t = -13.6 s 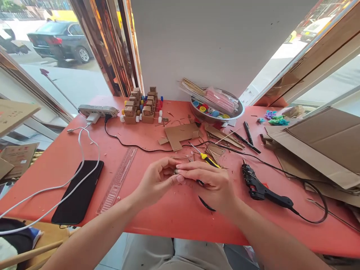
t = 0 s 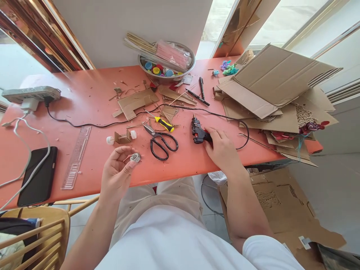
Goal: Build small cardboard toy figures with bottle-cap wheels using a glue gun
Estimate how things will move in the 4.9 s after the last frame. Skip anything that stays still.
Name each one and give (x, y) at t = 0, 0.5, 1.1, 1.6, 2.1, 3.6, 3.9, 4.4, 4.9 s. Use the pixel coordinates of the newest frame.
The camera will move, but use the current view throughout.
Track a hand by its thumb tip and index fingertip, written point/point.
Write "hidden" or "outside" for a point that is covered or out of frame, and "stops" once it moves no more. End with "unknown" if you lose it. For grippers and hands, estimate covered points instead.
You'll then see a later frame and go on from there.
small metal nut: (135, 158) (137, 150) (130, 152) (129, 151) (129, 152) (127, 138) (126, 135) (126, 133) (125, 132)
black hot glue gun: (201, 134) (224, 140) (169, 164) (170, 163) (172, 162) (185, 154) (185, 155) (189, 155) (188, 155)
left hand: (138, 159)/(131, 151) (134, 152)/(137, 144) (128, 153)/(129, 147) (127, 154)/(128, 147) (126, 154)/(128, 147) (121, 140)/(128, 143) (118, 134)/(125, 136) (120, 137)/(127, 131) (122, 136)/(127, 132)
right hand: (205, 140)/(200, 129) (210, 153)/(200, 153) (162, 173)/(164, 178) (162, 172)/(166, 179) (164, 170)/(170, 177) (182, 161)/(183, 156) stops

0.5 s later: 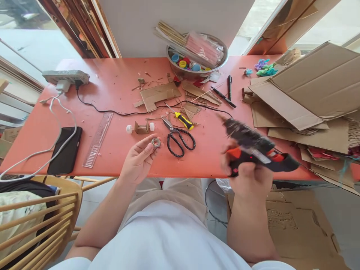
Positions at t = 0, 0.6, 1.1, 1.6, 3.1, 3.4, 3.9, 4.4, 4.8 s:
small metal nut: (156, 143) (150, 143) (148, 142) (148, 143) (144, 129) (144, 126) (144, 124) stops
black hot glue gun: (256, 146) (188, 161) (189, 160) (191, 160) (205, 155) stops
left hand: (154, 143)/(155, 136) (148, 144)/(147, 138) (147, 144)/(146, 138) (146, 144)/(146, 138) (138, 130)/(144, 134) (137, 124)/(142, 127) (137, 127)/(145, 122) (139, 126)/(144, 124) (140, 124)/(145, 124)
right hand: (236, 158)/(221, 156) (182, 169)/(178, 175) (181, 169)/(180, 176) (183, 167)/(184, 174) (201, 161)/(200, 156) stops

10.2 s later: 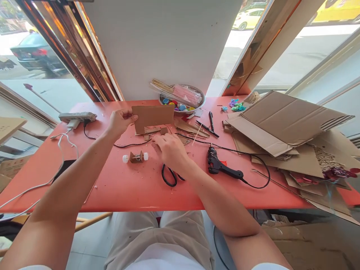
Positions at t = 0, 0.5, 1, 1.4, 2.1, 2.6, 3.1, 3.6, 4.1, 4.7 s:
notched cardboard sheet: (153, 116) (148, 134) (149, 139) (139, 135) (120, 127) (121, 129) (117, 132) (120, 128) (137, 129) (135, 116)
left hand: (138, 116)/(136, 117) (132, 138)/(128, 138) (133, 143)/(127, 146) (122, 133)/(120, 134) (123, 137)/(126, 142) (126, 137)/(124, 141) (140, 149)/(134, 159) (134, 142)/(127, 147) (130, 139)/(128, 144) (140, 154)/(143, 126)
right hand: (151, 143)/(149, 145) (161, 135)/(165, 128) (164, 141)/(169, 140) (159, 138)/(165, 142) (139, 152)/(148, 156) (143, 148)/(148, 146) (147, 152)/(155, 147) (147, 143)/(144, 144) (152, 146)/(147, 145) (146, 143)/(145, 141)

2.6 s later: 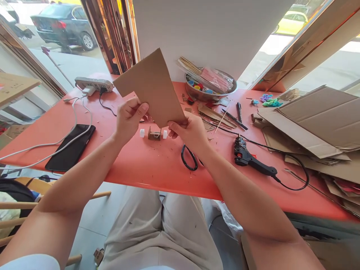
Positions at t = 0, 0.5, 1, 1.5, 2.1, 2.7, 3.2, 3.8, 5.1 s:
notched cardboard sheet: (153, 86) (147, 89) (151, 87) (163, 99) (170, 76) (159, 82) (164, 104) (164, 108) (166, 110)
left hand: (154, 101)/(146, 111) (166, 119)/(154, 132) (158, 112)/(148, 119) (150, 112)/(146, 119) (166, 126)/(169, 98) (157, 110)/(154, 112) (156, 120)/(149, 126) (153, 123)/(141, 128) (148, 137)/(155, 132)
right hand: (166, 123)/(171, 122) (170, 126)/(180, 123) (170, 118)/(166, 119) (171, 126)/(165, 124) (168, 118)/(167, 115) (170, 117)/(169, 107) (170, 128)/(167, 131) (171, 130)/(166, 132) (172, 132)/(169, 135)

